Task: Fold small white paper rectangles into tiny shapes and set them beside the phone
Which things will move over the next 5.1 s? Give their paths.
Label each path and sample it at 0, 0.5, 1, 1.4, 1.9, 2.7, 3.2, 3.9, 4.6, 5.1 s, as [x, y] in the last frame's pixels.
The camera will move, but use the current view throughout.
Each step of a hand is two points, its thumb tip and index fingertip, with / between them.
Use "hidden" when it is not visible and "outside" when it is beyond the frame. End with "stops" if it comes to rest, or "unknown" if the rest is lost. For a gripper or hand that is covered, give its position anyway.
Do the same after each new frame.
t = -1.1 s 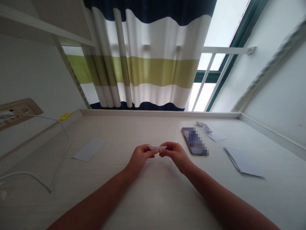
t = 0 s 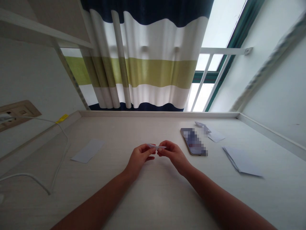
small folded white paper shape: [156, 147] [156, 146] [155, 146] [154, 147] [156, 149] [156, 149] [156, 151] [156, 153] [157, 153] [156, 150]
left hand: [156, 148]/[157, 148] [155, 147]/[156, 149] [155, 147]/[156, 146] [156, 149]/[156, 142] [157, 151]/[156, 146] [157, 152]/[155, 150] [158, 155]/[156, 150] [157, 154]/[155, 152] [154, 155]/[158, 153] [156, 149]/[156, 151]
right hand: [158, 150]/[159, 149] [157, 149]/[159, 148] [158, 146]/[158, 149] [156, 152]/[157, 151] [155, 152]/[155, 150] [156, 154]/[158, 151] [156, 157]/[158, 152] [156, 155]/[157, 152] [159, 151]/[158, 150] [160, 149]/[161, 149]

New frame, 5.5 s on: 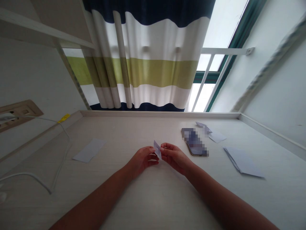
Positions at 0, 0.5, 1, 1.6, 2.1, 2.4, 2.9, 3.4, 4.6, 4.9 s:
small folded white paper shape: [157, 150] [158, 150] [157, 149] [157, 147] [158, 147] [157, 147] [164, 139] [193, 128] hidden hidden
left hand: [156, 149]/[158, 151] [155, 148]/[158, 150] [156, 148]/[157, 149] [156, 148]/[155, 149] [154, 147]/[156, 149] [154, 147]/[156, 149] [153, 147]/[156, 148] [153, 149]/[156, 147] [148, 140]/[149, 140] [121, 138]/[121, 138]
right hand: [161, 149]/[162, 148] [161, 149]/[161, 148] [161, 149]/[161, 148] [161, 148]/[162, 148] [162, 147]/[162, 148] [162, 146]/[162, 147] [168, 139]/[167, 140] [194, 127]/[196, 128] [170, 140]/[170, 142] [157, 154]/[156, 155]

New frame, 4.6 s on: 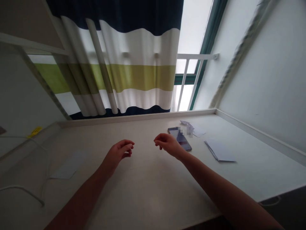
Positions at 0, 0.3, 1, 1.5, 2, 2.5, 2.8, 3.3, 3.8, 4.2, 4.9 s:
white paper rectangle: [68, 165] [68, 165] [73, 162] [71, 164] [69, 164] [66, 153] [124, 143] [143, 146] [143, 149] [144, 154] [144, 154]
left hand: [133, 145]/[134, 145] [105, 147]/[105, 146] [74, 169]/[74, 166] [68, 166]/[70, 169] [63, 169]/[69, 170] [59, 156]/[61, 156] [116, 145]/[116, 146] [138, 147]/[137, 149] [137, 150]/[138, 144] [139, 151]/[141, 150] [144, 156]/[140, 145]
right hand: [155, 142]/[155, 143] [143, 157]/[143, 158] [142, 160]/[143, 161] [141, 161]/[143, 162] [141, 161]/[143, 162] [141, 159]/[143, 160] [147, 147]/[143, 147] [149, 146]/[151, 146] [149, 147]/[150, 145] [150, 147]/[148, 148] [148, 150]/[147, 147]

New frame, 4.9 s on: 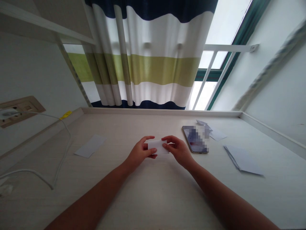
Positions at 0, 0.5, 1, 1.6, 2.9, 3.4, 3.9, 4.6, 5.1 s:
left hand: [158, 149]/[154, 138] [157, 148]/[153, 137] [156, 146]/[152, 141] [158, 149]/[157, 151] [157, 147]/[158, 149] [154, 145]/[153, 149] [152, 144]/[151, 149] [150, 141]/[149, 147] [155, 146]/[154, 151]
right hand: [163, 145]/[162, 141] [161, 147]/[161, 140] [160, 148]/[162, 139] [159, 147]/[161, 149] [161, 143]/[163, 146] [160, 147]/[161, 148] [159, 148]/[160, 149] [159, 149]/[161, 150] [162, 146]/[164, 148]

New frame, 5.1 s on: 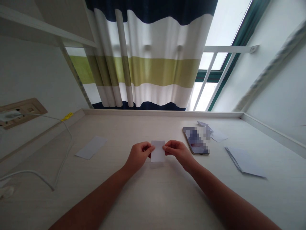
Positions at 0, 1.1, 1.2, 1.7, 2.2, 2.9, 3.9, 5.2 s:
left hand: [156, 147]/[154, 152] [156, 147]/[154, 153] [156, 147]/[154, 153] [154, 144]/[152, 149] [155, 144]/[153, 148] [157, 146]/[159, 145] [159, 152]/[159, 146] [159, 149]/[160, 150]
right hand: [162, 148]/[165, 149] [163, 146]/[164, 146] [162, 147]/[164, 149] [160, 150]/[163, 151] [161, 149]/[162, 149] [164, 147]/[164, 144] [162, 149]/[161, 142] [162, 147]/[162, 147]

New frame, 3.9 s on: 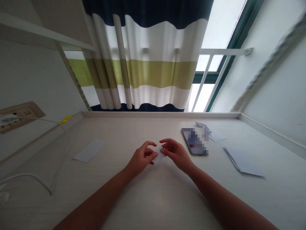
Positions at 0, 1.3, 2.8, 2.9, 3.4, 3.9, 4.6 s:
white paper rectangle: [159, 154] [159, 154] [160, 154] [161, 151] [161, 151] [159, 148] [157, 147]
left hand: [158, 153]/[158, 148] [157, 151]/[159, 152] [158, 149]/[158, 154] [159, 150]/[159, 154] [159, 152]/[157, 156] [157, 150]/[154, 153] [156, 148]/[155, 150]
right hand: [161, 151]/[160, 143] [161, 149]/[161, 149] [163, 146]/[165, 149] [164, 145]/[166, 148] [164, 145]/[166, 147] [162, 146]/[163, 146] [160, 148]/[160, 149]

